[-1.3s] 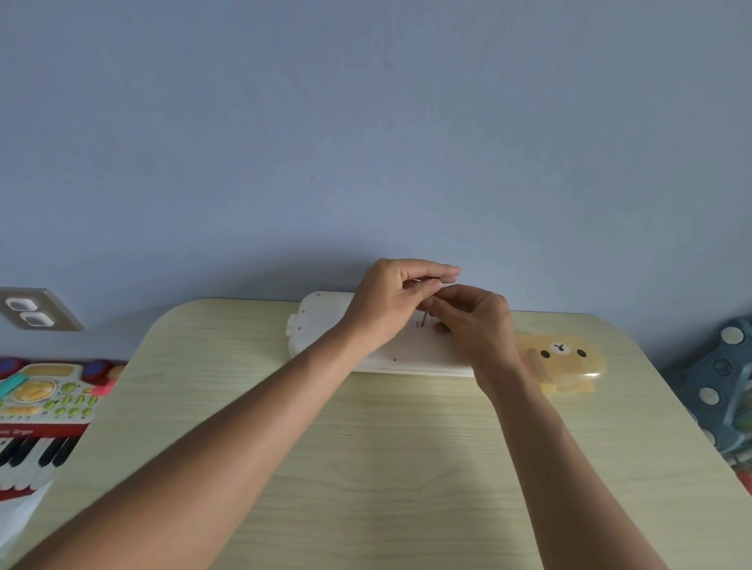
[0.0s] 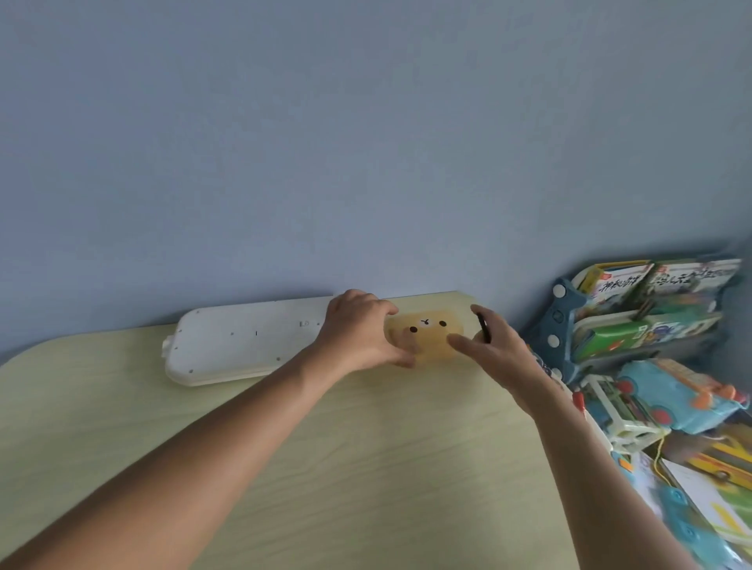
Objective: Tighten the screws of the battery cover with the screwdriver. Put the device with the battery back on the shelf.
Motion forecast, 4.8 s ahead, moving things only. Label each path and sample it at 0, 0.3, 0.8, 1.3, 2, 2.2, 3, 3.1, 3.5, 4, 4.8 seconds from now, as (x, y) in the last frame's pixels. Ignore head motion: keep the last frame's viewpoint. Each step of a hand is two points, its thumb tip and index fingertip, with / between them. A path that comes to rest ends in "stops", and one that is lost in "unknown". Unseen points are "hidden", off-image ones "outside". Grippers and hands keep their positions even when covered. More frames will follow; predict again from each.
yellow bear-face case: (425, 334) (425, 334) (442, 260) outside hidden hidden hidden hidden hidden hidden outside
small black screwdriver: (483, 327) (468, 334) (501, 275) outside hidden hidden hidden hidden hidden hidden outside
left hand: (420, 363)/(396, 309) (418, 360)/(396, 312) (423, 281)/(419, 238) outside unknown
right hand: (448, 335)/(471, 304) (431, 349)/(452, 310) (452, 277)/(477, 250) outside unknown

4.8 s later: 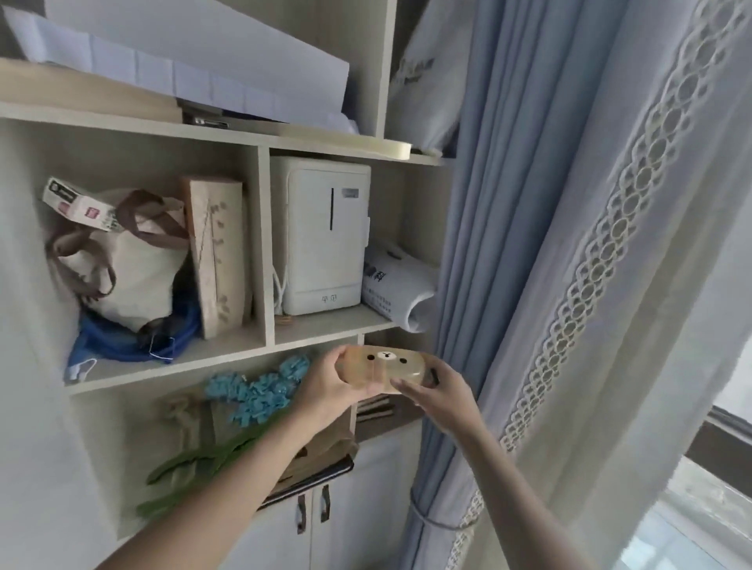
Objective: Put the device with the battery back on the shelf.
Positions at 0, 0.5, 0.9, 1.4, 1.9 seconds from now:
yellow bear-face case: (383, 368) (335, 309) stops
small black screwdriver: (434, 376) (370, 304) (357, 300) stops
left hand: (387, 390)/(358, 348) (342, 320)/(325, 307) (344, 316)/(311, 306) (340, 318)/(318, 311) (326, 322)/(304, 305)
right hand: (391, 379)/(407, 358) (342, 316)/(353, 299) (337, 318)/(340, 306) (341, 313)/(351, 309) (345, 299)/(348, 295)

